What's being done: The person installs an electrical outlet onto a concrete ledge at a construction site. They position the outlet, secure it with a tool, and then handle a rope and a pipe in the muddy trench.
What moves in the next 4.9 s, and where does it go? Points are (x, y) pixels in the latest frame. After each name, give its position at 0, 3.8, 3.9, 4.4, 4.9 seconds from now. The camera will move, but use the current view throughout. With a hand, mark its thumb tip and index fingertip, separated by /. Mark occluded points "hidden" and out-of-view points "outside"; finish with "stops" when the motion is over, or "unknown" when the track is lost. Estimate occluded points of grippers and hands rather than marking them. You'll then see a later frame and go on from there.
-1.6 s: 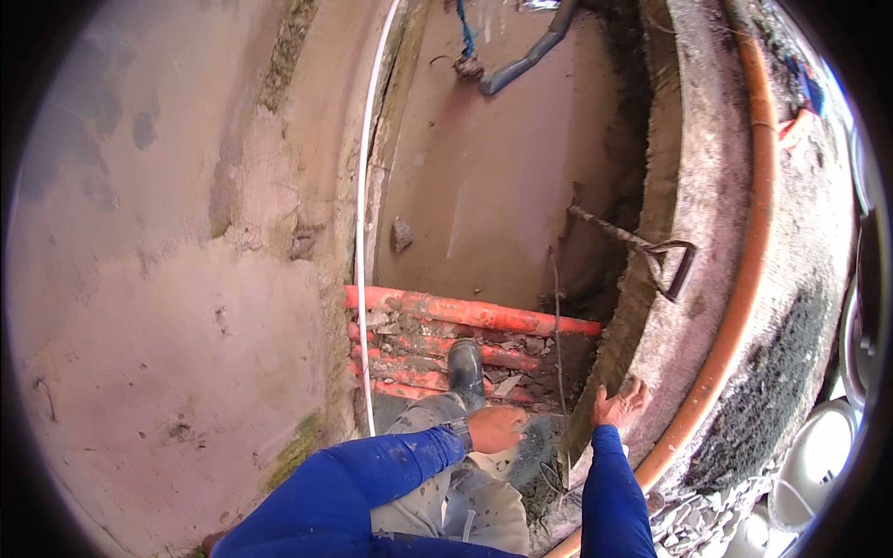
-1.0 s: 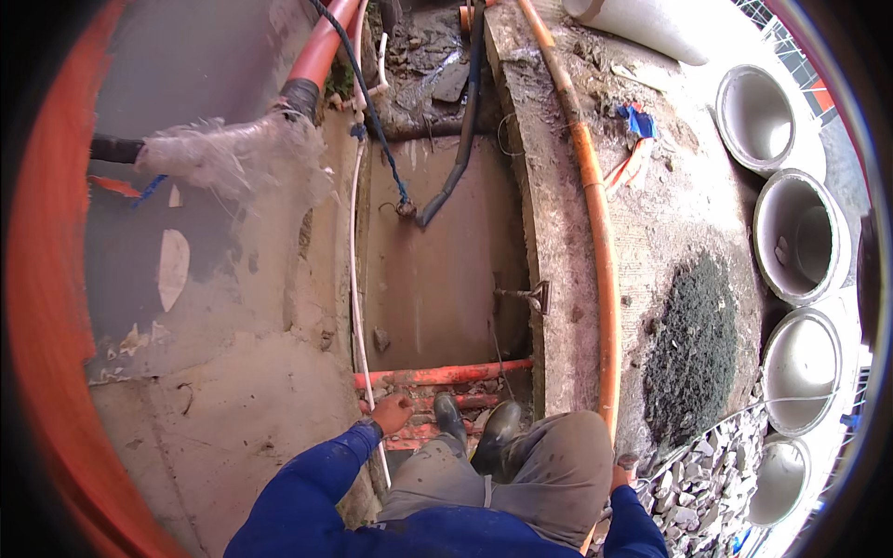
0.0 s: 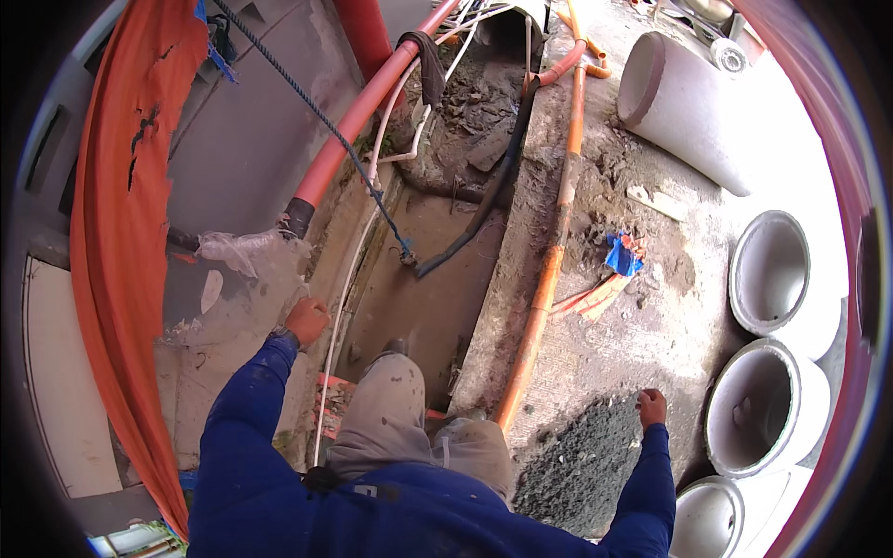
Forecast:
blue twisted rope: (335, 134) (326, 113) (329, 112) (364, 157) (349, 170)
left hand: (325, 319)/(320, 312) (337, 125)/(350, 128) (335, 121)/(349, 125) (322, 127)/(330, 136) (413, 180)/(410, 180)

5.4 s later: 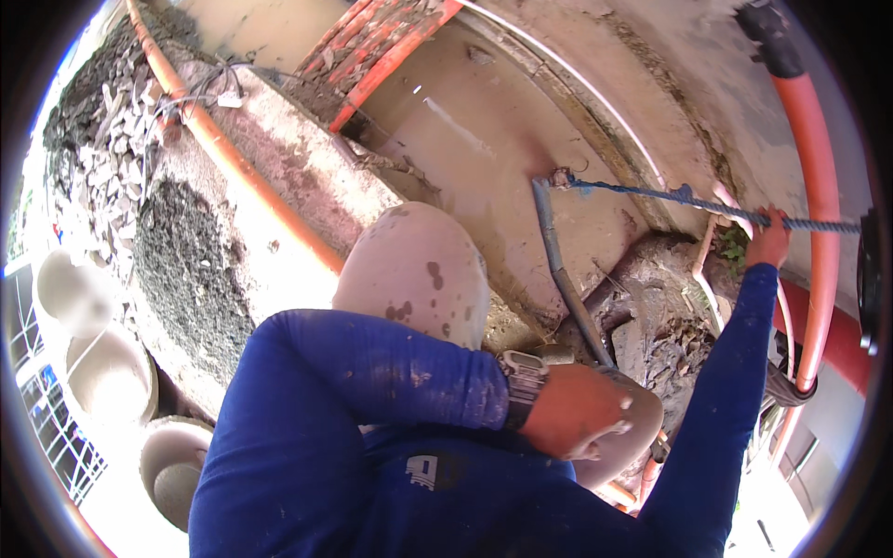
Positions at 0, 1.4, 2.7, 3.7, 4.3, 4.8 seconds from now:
blue twisted rope: (726, 211) (706, 205) (712, 244) (718, 229) (719, 229) (726, 218)
left hand: (584, 453)/(614, 427) (592, 438)/(610, 426) (601, 434)/(619, 420) (586, 446)/(613, 425) (589, 440)/(617, 417) (580, 441)/(604, 420)
right hand: (760, 212)/(766, 201) (760, 221)/(763, 211) (761, 254)/(772, 246) (760, 229)/(766, 220) (758, 238)/(768, 229) (758, 215)/(765, 207)

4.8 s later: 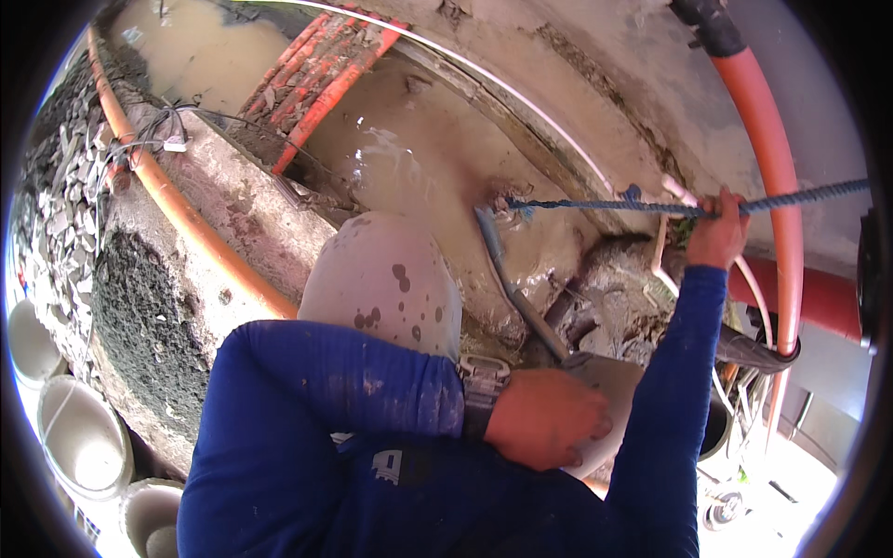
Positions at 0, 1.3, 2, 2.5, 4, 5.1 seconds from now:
blue twisted rope: (684, 211) (682, 213) (691, 210) (730, 193) (696, 231) (678, 225)
left hand: (567, 460)/(588, 434) (555, 457)/(581, 432) (542, 416)/(577, 405) (519, 360)/(539, 344) (535, 365)/(543, 343) (544, 367)/(550, 345)
right hand: (716, 201)/(722, 192) (720, 190)/(726, 197) (707, 183)/(716, 191) (710, 191)/(719, 195) (720, 217)/(723, 208) (724, 219)/(726, 207)

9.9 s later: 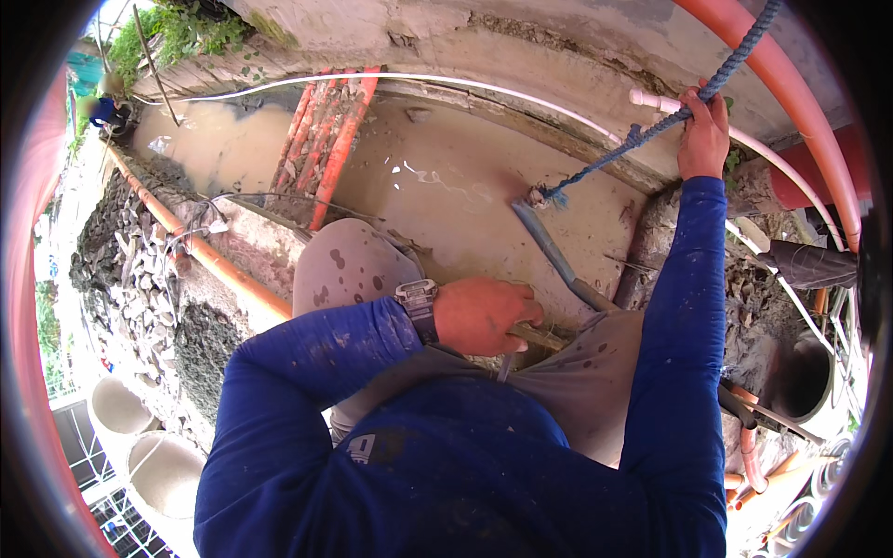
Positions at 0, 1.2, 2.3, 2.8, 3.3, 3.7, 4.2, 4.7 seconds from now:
right hand: (692, 95)/(698, 83) (688, 115)/(687, 86) (700, 96)/(701, 86) (697, 95)/(701, 84) (693, 111)/(691, 85) (695, 94)/(700, 81) stops

